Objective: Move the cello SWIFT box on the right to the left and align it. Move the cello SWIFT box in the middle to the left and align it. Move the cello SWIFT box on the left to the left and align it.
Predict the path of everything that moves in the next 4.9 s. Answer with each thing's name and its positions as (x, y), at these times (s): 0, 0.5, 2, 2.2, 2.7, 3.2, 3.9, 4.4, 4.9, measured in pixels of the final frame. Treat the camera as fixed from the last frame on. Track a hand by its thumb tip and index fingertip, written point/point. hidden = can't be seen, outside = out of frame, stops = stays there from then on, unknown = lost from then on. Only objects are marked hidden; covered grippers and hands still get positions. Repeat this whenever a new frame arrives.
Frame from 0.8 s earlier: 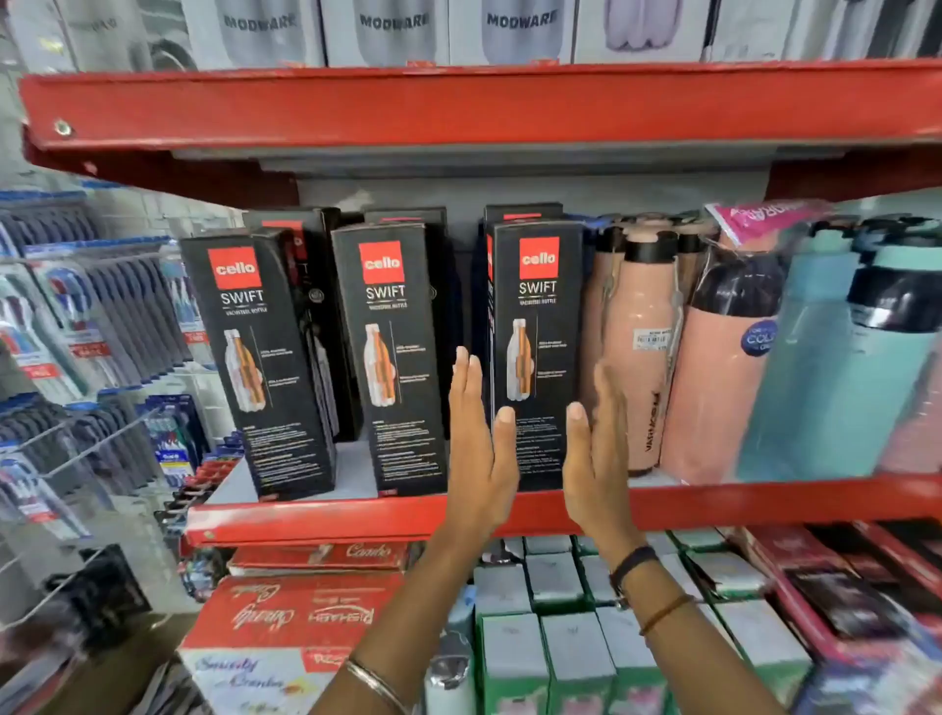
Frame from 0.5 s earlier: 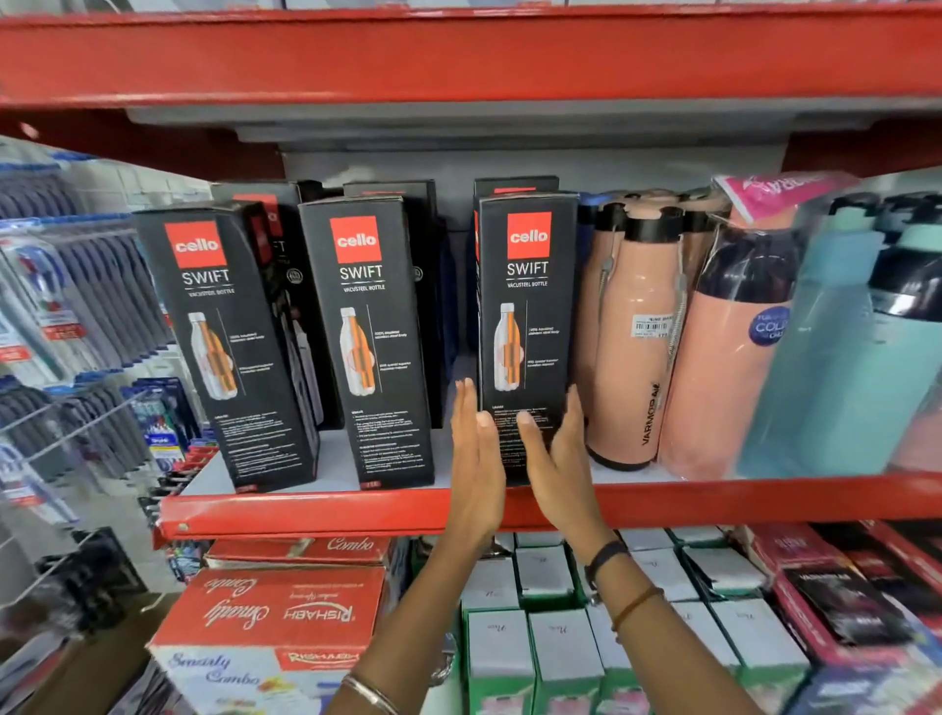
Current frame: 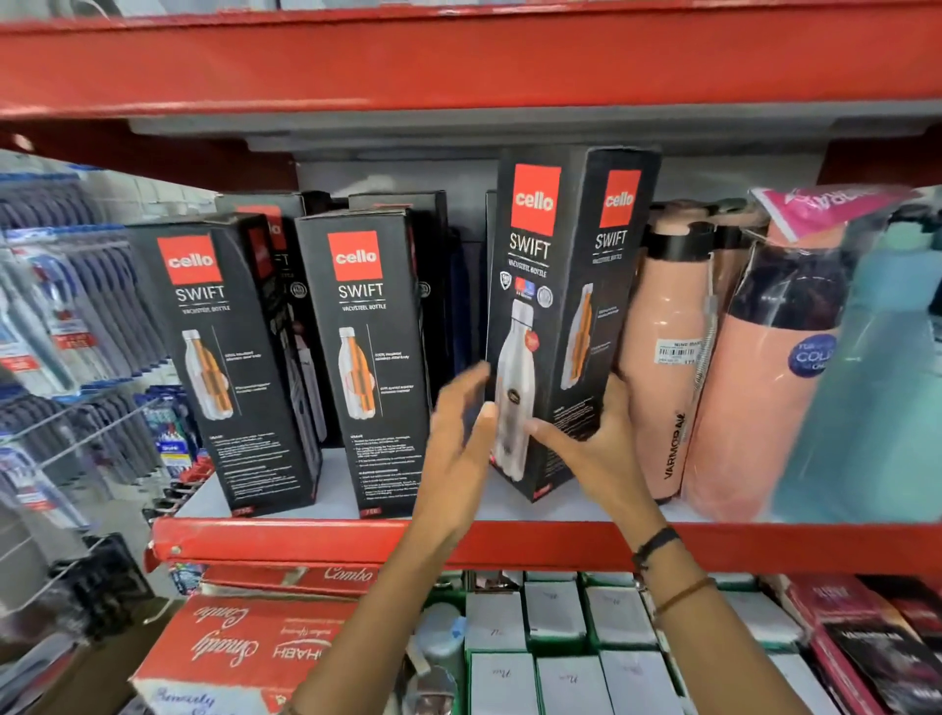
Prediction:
black cello SWIFT bottle box: (564, 324) (514, 338) (534, 360) stops
black cello SWIFT bottle box: (369, 366) (369, 366) (369, 332) (370, 344) (381, 358) (386, 358) (369, 361) stops
black cello SWIFT bottle box: (231, 369) (231, 369) (231, 369) (231, 369) (231, 369) (231, 369) (233, 348) (234, 341) (255, 362)
left hand: (499, 393)/(496, 361) (482, 409)/(476, 364) (285, 418)/(341, 374) (352, 392)/(310, 341) (346, 430)/(327, 359) (357, 445)/(330, 375) (169, 436)/(201, 395) (203, 402)/(207, 362) (225, 422)/(213, 371)
right hand: (523, 424)/(576, 362) (534, 408)/(560, 351) (347, 438)/(439, 373) (375, 438)/(437, 376) (384, 427)/(431, 369) (401, 438)/(435, 388) (210, 457)/(291, 393) (221, 437)/(298, 364) (268, 429)/(308, 373)

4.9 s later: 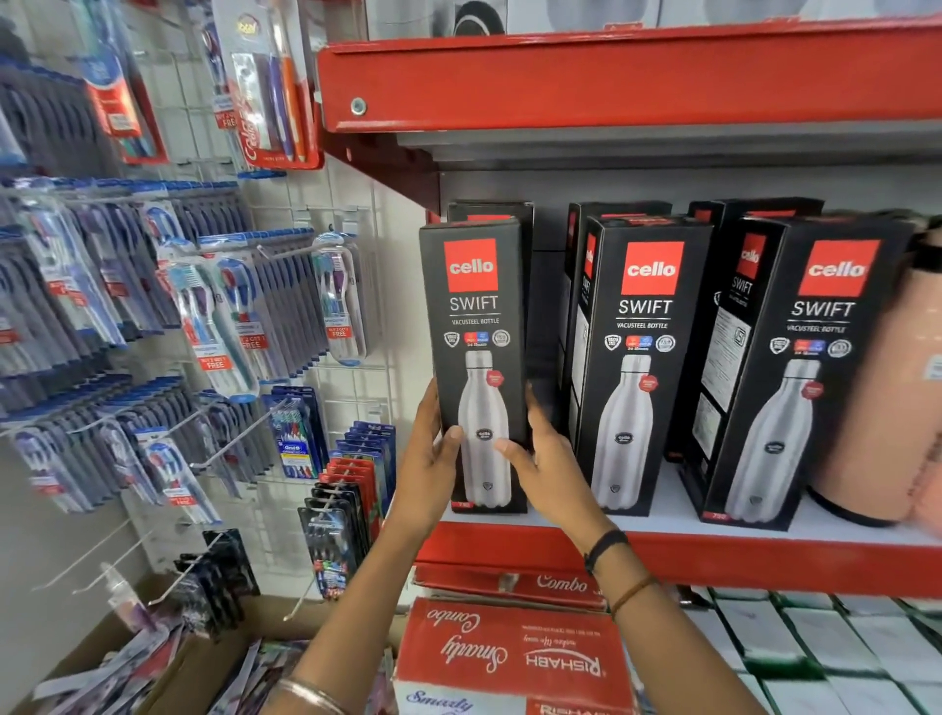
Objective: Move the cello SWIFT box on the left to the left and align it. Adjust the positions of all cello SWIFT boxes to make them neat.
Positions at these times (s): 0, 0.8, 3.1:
black cello SWIFT bottle box: (478, 369) (479, 378) (503, 387)
left hand: (460, 427)/(444, 377) (430, 452)/(434, 405) (758, 423)/(732, 392)
right hand: (496, 436)/(523, 380) (551, 460)/(521, 450) (897, 447)/(828, 424)

